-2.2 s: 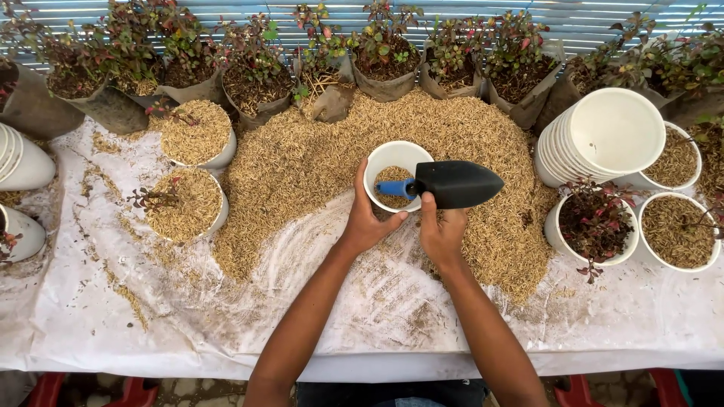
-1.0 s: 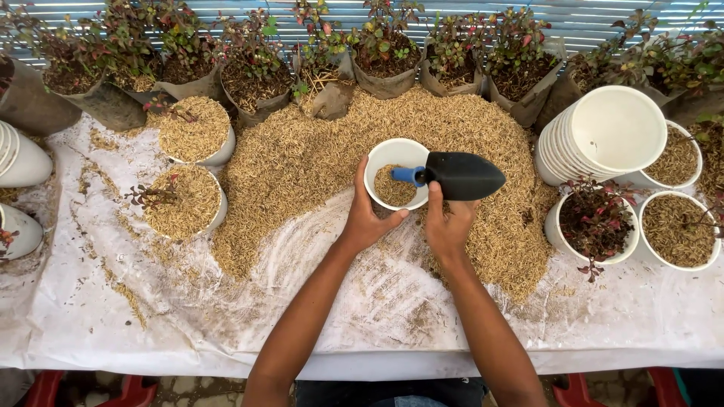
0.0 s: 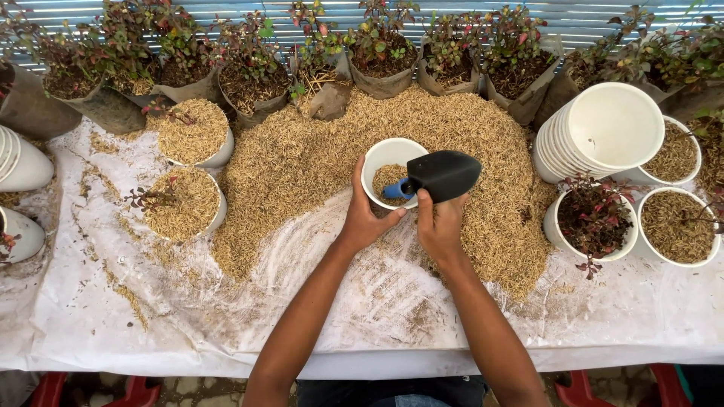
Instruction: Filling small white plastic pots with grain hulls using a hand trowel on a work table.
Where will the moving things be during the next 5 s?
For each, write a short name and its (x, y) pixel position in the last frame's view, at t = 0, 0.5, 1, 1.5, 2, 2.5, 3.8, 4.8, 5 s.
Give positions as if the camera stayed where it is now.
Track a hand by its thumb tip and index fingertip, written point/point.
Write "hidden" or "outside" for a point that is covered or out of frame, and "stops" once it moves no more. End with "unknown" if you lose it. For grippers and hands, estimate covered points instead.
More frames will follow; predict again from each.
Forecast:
black hand trowel with blue handle: (433, 176) (453, 174) (443, 176) (441, 178) (435, 183) (448, 176) (448, 179) stops

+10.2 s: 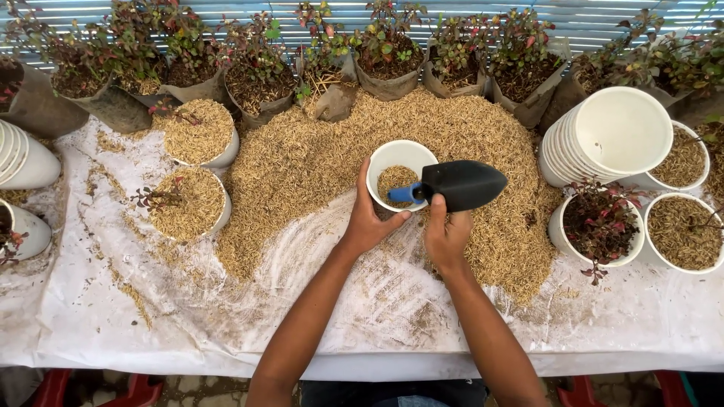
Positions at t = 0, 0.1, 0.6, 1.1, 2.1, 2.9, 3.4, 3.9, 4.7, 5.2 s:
black hand trowel with blue handle: (450, 187) (443, 185) (452, 183) (455, 184) (449, 185) (448, 186) (435, 186) (439, 186) (447, 186) (452, 183)
right hand: (435, 199)/(435, 185) (430, 197)/(431, 181) (428, 197)/(436, 175) (432, 192)/(432, 185) (431, 192)/(433, 189) (433, 188)/(435, 183) (418, 189)/(422, 181) (423, 196)/(423, 188) (431, 197)/(431, 186) (439, 193)/(434, 185)

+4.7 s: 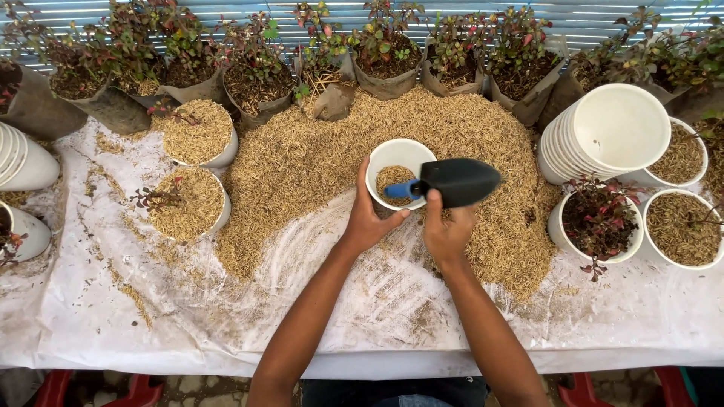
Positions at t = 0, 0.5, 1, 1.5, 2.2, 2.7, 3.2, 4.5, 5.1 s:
right hand: (429, 195)/(430, 183) (438, 190)/(433, 182) (441, 194)/(445, 180) (425, 197)/(424, 187) (423, 195)/(420, 188) (427, 197)/(421, 188) (441, 190)/(440, 178) (438, 192)/(434, 184) (422, 197)/(419, 193)

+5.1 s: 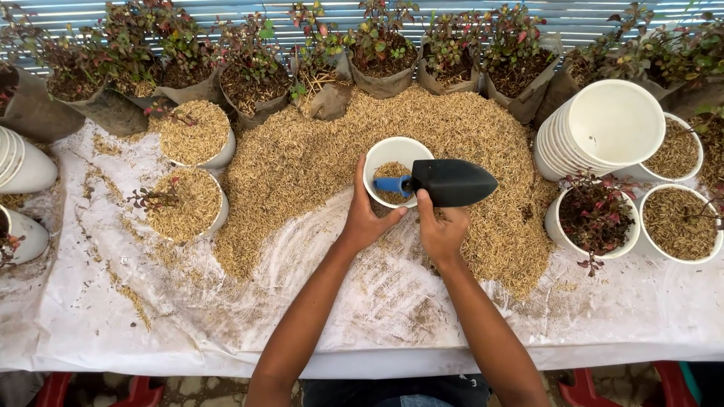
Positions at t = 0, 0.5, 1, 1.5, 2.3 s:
black hand trowel with blue handle: (439, 183) (440, 178) (447, 178) (456, 181) (442, 179)
right hand: (420, 195)/(417, 191) (422, 187)/(418, 182) (433, 189)/(428, 181) (440, 188)/(442, 174) (428, 193)/(425, 186)

